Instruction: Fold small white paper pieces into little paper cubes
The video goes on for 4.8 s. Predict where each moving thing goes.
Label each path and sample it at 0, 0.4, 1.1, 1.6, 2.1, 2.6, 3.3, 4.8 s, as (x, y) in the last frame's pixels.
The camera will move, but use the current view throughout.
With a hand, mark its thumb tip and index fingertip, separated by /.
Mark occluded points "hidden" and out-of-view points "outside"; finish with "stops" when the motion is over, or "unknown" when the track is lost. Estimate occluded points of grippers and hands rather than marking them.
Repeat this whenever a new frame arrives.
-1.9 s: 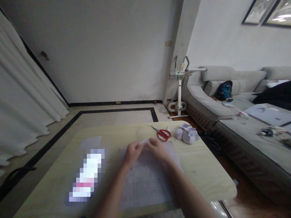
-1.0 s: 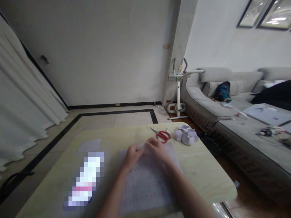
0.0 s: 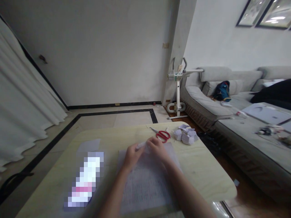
left hand: (145, 146)/(144, 149) (141, 143)/(141, 149) (142, 144)/(141, 148) (140, 143)/(141, 150) (141, 144)/(141, 148) (140, 142)/(141, 148) (143, 145)/(143, 140) (141, 143)/(142, 143)
right hand: (148, 143)/(147, 145) (147, 143)/(148, 147) (145, 143)/(145, 149) (146, 144)/(147, 149) (146, 143)/(147, 149) (147, 142)/(147, 147) (147, 143)/(147, 138) (146, 143)/(145, 144)

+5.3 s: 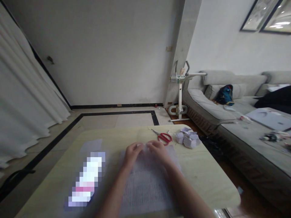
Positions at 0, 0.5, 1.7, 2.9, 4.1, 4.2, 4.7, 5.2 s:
small folded white paper: (145, 148) (144, 148) (145, 148) (144, 147) (144, 149) (144, 148) (144, 145) (141, 143)
left hand: (144, 145)/(144, 146) (143, 145)/(143, 146) (142, 144)/(143, 147) (142, 144)/(142, 151) (143, 145)/(143, 148) (142, 144)/(142, 151) (143, 144)/(143, 143) (144, 145)/(144, 140)

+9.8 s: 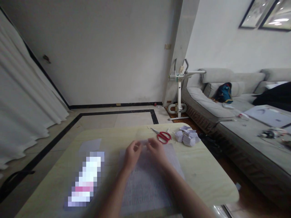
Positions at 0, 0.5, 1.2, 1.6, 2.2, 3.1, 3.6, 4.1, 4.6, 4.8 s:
left hand: (143, 144)/(142, 144) (140, 143)/(142, 144) (143, 145)/(143, 146) (142, 146)/(142, 146) (143, 144)/(144, 146) (145, 147)/(146, 152) (145, 146)/(145, 150) (145, 146)/(146, 148) (142, 145)/(144, 146) (142, 144)/(143, 145)

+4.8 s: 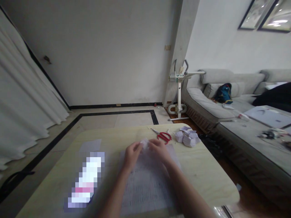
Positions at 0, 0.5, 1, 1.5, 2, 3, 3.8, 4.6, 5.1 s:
left hand: (142, 144)/(144, 145) (143, 145)/(144, 150) (146, 147)/(147, 150) (147, 147)/(146, 151) (146, 146)/(147, 152) (144, 145)/(145, 148) (140, 142)/(142, 144) (143, 145)/(145, 142) (143, 144)/(145, 142)

